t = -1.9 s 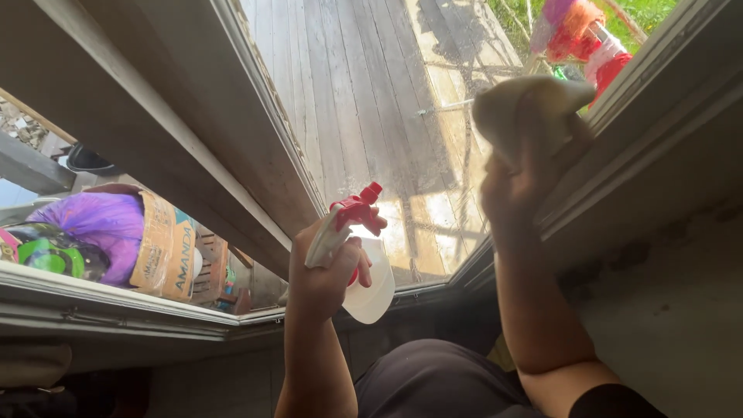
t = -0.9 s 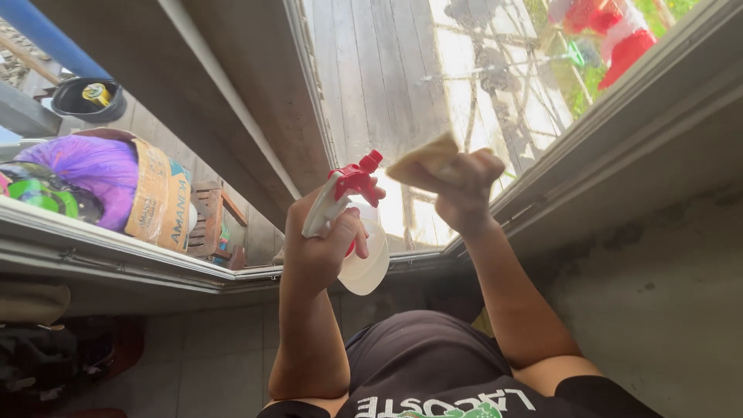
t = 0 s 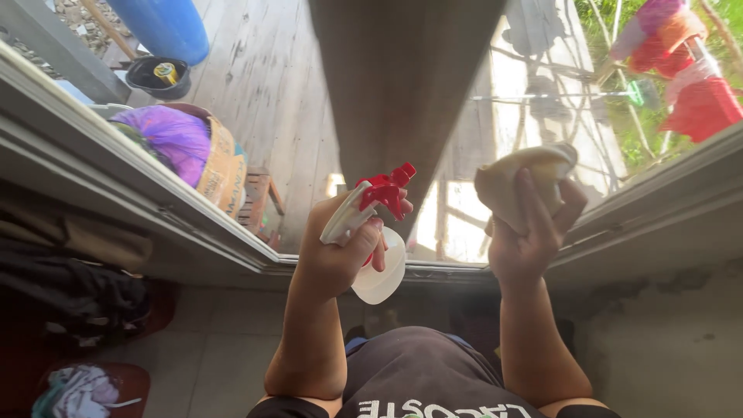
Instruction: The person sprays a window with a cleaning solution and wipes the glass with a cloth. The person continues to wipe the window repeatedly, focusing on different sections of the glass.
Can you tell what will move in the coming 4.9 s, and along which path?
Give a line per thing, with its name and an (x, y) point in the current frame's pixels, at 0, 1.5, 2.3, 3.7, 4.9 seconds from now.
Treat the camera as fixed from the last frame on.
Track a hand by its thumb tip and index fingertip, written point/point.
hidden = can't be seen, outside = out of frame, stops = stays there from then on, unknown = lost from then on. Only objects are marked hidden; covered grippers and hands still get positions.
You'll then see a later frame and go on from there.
white spray bottle with red nozzle: (371, 230) (282, 221) (337, 210) (343, 212) (342, 219)
pale yellow cloth: (521, 180) (458, 182) (505, 152) (368, 201) (420, 153)
left hand: (368, 235)/(397, 208) (281, 220)/(307, 194) (331, 218)/(356, 191) (342, 209)/(356, 211) (338, 221)/(355, 193)
right hand: (498, 191)/(521, 173) (427, 188)/(461, 177) (488, 178)/(520, 162) (339, 195)/(339, 192) (417, 176)/(419, 168)

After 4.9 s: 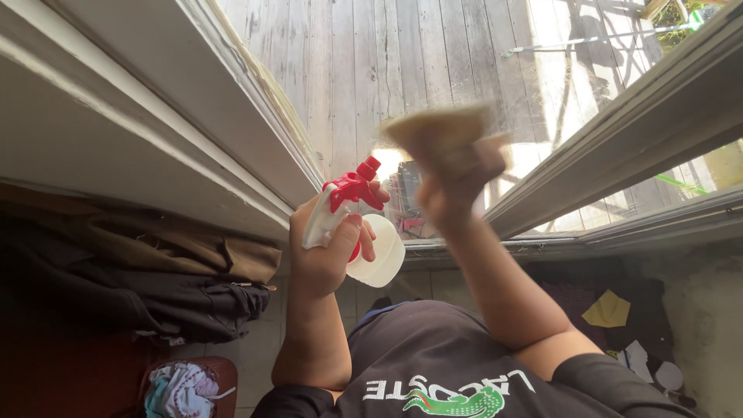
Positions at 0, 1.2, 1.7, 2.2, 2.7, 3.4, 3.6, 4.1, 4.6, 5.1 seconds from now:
white spray bottle with red nozzle: (359, 222) (345, 221) (342, 226) (349, 228) (345, 228) (347, 233) (350, 229) (353, 223) (356, 224) (345, 230)
pale yellow cloth: (439, 132) (524, 128) (395, 185) (494, 123) (504, 143) (488, 147) (561, 97) (472, 154) (385, 171) (540, 87)
left hand: (355, 224)/(369, 192) (343, 225)/(361, 191) (336, 230)/(353, 200) (342, 234)/(362, 201) (340, 223)/(364, 212) (344, 227)/(368, 228) (345, 233)/(362, 206) (349, 229)/(363, 189) (351, 229)/(361, 184) (342, 237)/(361, 203)
right hand: (439, 158)/(439, 150) (521, 151)/(531, 148) (390, 202)/(375, 185) (474, 157)/(519, 125) (485, 154)/(521, 153) (479, 162)/(493, 156) (503, 112)/(555, 113) (470, 169)/(491, 180) (388, 191)/(375, 193) (510, 125)/(568, 101)

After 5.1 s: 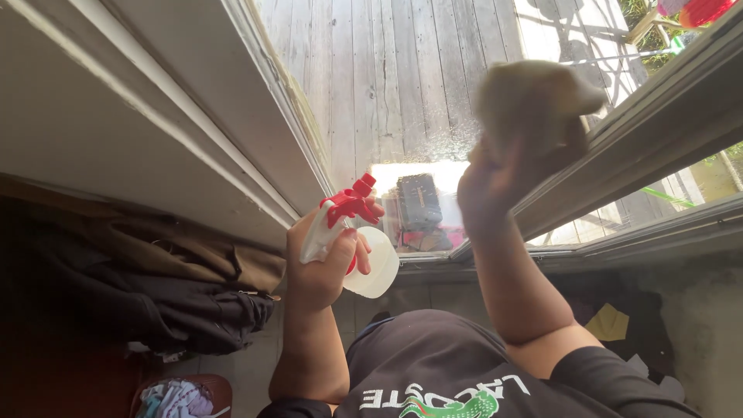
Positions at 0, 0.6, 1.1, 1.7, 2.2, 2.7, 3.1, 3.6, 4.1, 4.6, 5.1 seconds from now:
white spray bottle with red nozzle: (353, 235) (337, 233) (338, 231) (349, 235) (355, 229) (371, 210) (378, 207) (374, 201) (367, 217) (362, 214) (360, 215)
pale yellow cloth: (534, 99) (508, 135) (387, 182) (434, 148) (530, 125) (419, 188) (566, 101) (448, 173) (434, 155) (543, 116) (444, 154)
left hand: (350, 240)/(368, 208) (335, 239)/(352, 209) (336, 234)/(350, 201) (347, 239)/(365, 213) (353, 237)/(372, 203) (371, 218)/(393, 193) (381, 207)/(398, 177) (374, 204)/(393, 169) (365, 225)/(385, 198) (358, 220)/(378, 190) (358, 221)/(377, 191)
right hand: (508, 135)/(560, 110) (484, 150)/(488, 137) (376, 191)/(362, 186) (437, 166)/(442, 173) (510, 142)/(533, 121) (429, 203)/(397, 187) (521, 131)/(565, 119) (455, 190)/(427, 179) (433, 180)/(406, 162) (505, 128)/(551, 119) (440, 170)/(425, 151)

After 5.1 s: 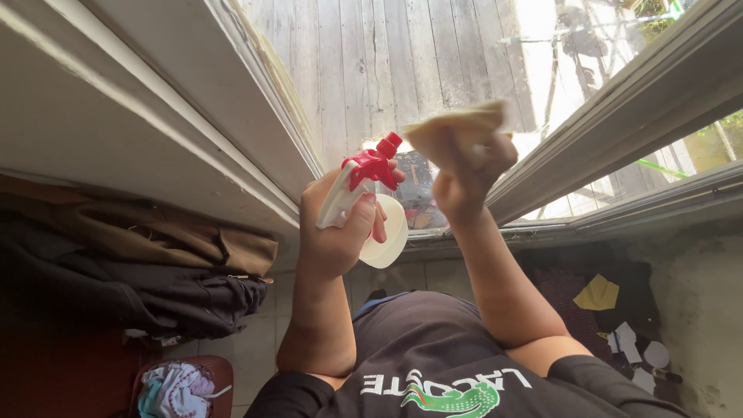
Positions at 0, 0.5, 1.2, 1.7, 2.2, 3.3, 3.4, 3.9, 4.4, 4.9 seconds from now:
white spray bottle with red nozzle: (368, 200) (369, 203) (373, 204) (382, 200) (387, 197) (377, 200) (379, 203) (380, 197) (383, 198) (377, 202)
pale yellow cloth: (455, 131) (498, 52) (483, 65) (601, 74) (473, 114) (580, 63) (538, 83) (538, 111) (425, 173) (474, 111)
left hand: (366, 206)/(386, 173) (369, 211)/(387, 176) (373, 215)/(389, 180) (380, 206)/(400, 190) (388, 206)/(404, 170) (376, 212)/(397, 177) (379, 216)/(401, 186) (380, 209)/(397, 174) (383, 201)/(399, 203) (377, 211)/(394, 179)
right hand: (450, 149)/(435, 128) (466, 119)/(473, 65) (468, 99)/(503, 74) (543, 99)/(642, 71) (474, 143)/(465, 122) (551, 71)/(559, 77) (518, 118)/(565, 96) (522, 116)/(544, 131) (423, 190)/(401, 181) (472, 134)/(458, 121)

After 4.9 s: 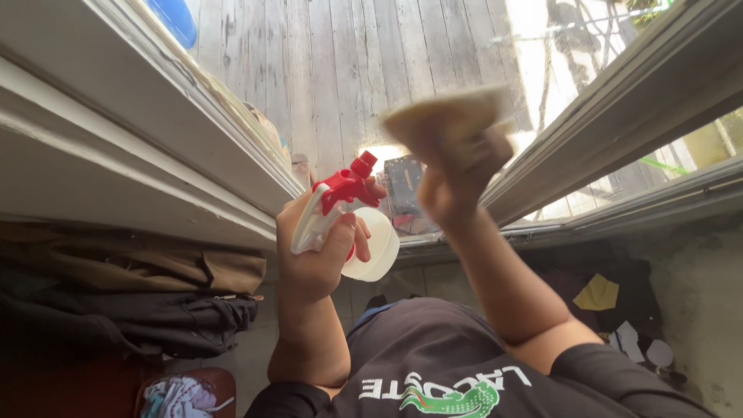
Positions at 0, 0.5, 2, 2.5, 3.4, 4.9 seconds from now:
white spray bottle with red nozzle: (349, 216) (343, 217) (331, 223) (327, 224) (300, 210) (247, 229)
pale yellow cloth: (443, 122) (470, 130) (516, 80) (371, 144) (365, 139) (368, 159)
left hand: (349, 225)/(365, 193) (342, 227)/(358, 195) (328, 234)/(337, 198) (323, 238)/(335, 195) (301, 222)/(311, 166) (254, 232)/(265, 183)
right hand: (444, 144)/(427, 133) (471, 151)/(476, 138) (500, 106)/(545, 93) (351, 166)/(351, 156) (354, 162)/(339, 161) (382, 183)/(347, 175)

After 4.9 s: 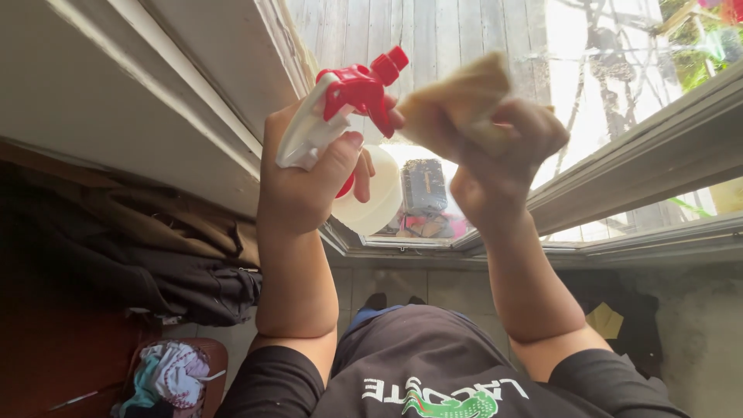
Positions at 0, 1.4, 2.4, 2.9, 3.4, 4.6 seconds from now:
white spray bottle with red nozzle: (346, 139) (370, 149) (363, 148) (368, 152) (362, 151) (382, 148)
pale yellow cloth: (457, 104) (431, 45) (586, 54) (459, 106) (470, 92) (659, 19)
left hand: (352, 144)/(374, 95) (371, 165)/(400, 114) (363, 158)/(393, 116) (367, 162)/(397, 118) (361, 158)/(393, 115) (379, 163)/(405, 124)
right hand: (462, 135)/(437, 114) (393, 107)/(415, 82) (567, 87)/(615, 58) (415, 125)/(424, 110) (468, 112)/(446, 112) (587, 57)/(649, 5)

